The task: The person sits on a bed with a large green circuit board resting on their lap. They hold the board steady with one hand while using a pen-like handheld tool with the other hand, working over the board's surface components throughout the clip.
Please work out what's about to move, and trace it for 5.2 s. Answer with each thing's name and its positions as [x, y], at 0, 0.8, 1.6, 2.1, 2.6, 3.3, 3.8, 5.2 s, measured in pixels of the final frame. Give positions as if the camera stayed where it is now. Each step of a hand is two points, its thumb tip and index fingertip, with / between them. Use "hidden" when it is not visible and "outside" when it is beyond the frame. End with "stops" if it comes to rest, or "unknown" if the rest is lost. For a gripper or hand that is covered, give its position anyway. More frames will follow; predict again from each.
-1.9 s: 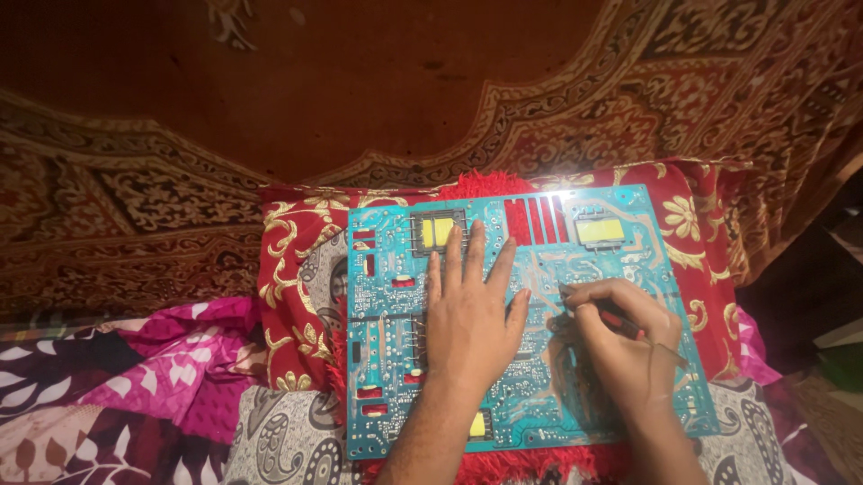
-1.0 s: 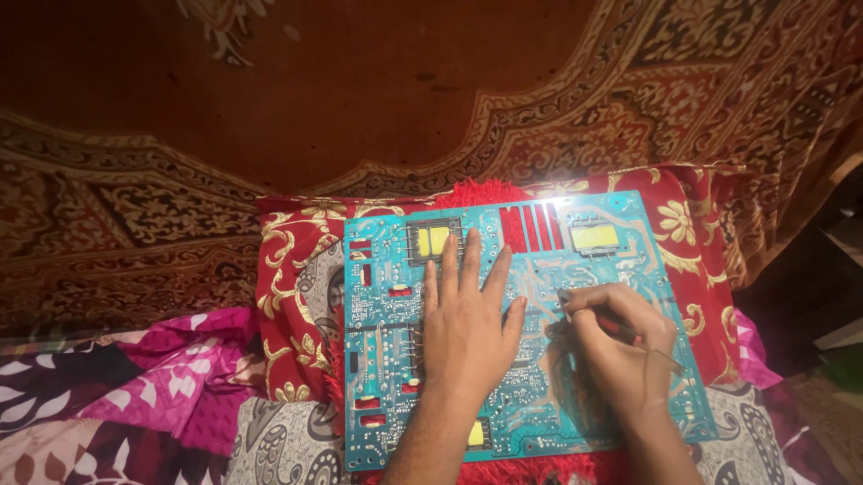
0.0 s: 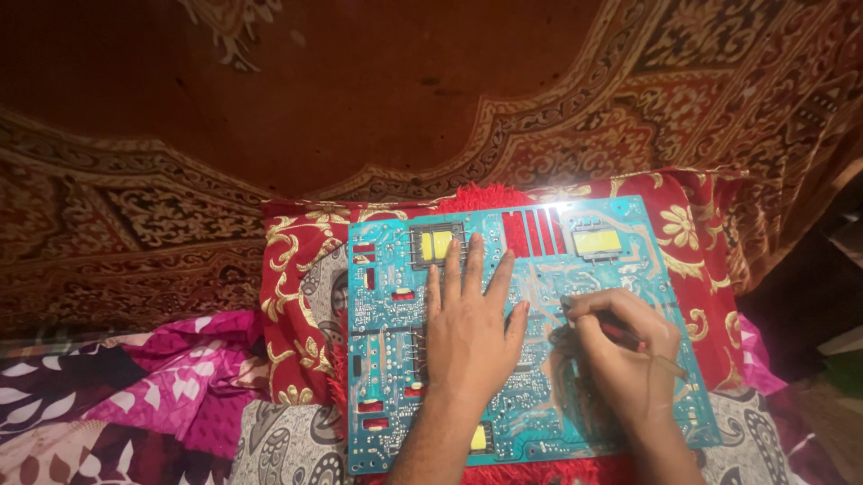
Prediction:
right hand: [583, 311]/[576, 307] [581, 310]/[576, 306] [580, 314]/[572, 307] [588, 312]/[579, 305] [588, 315]/[575, 295] [589, 316]/[590, 287] [584, 318]/[581, 294] [583, 316]/[581, 293]

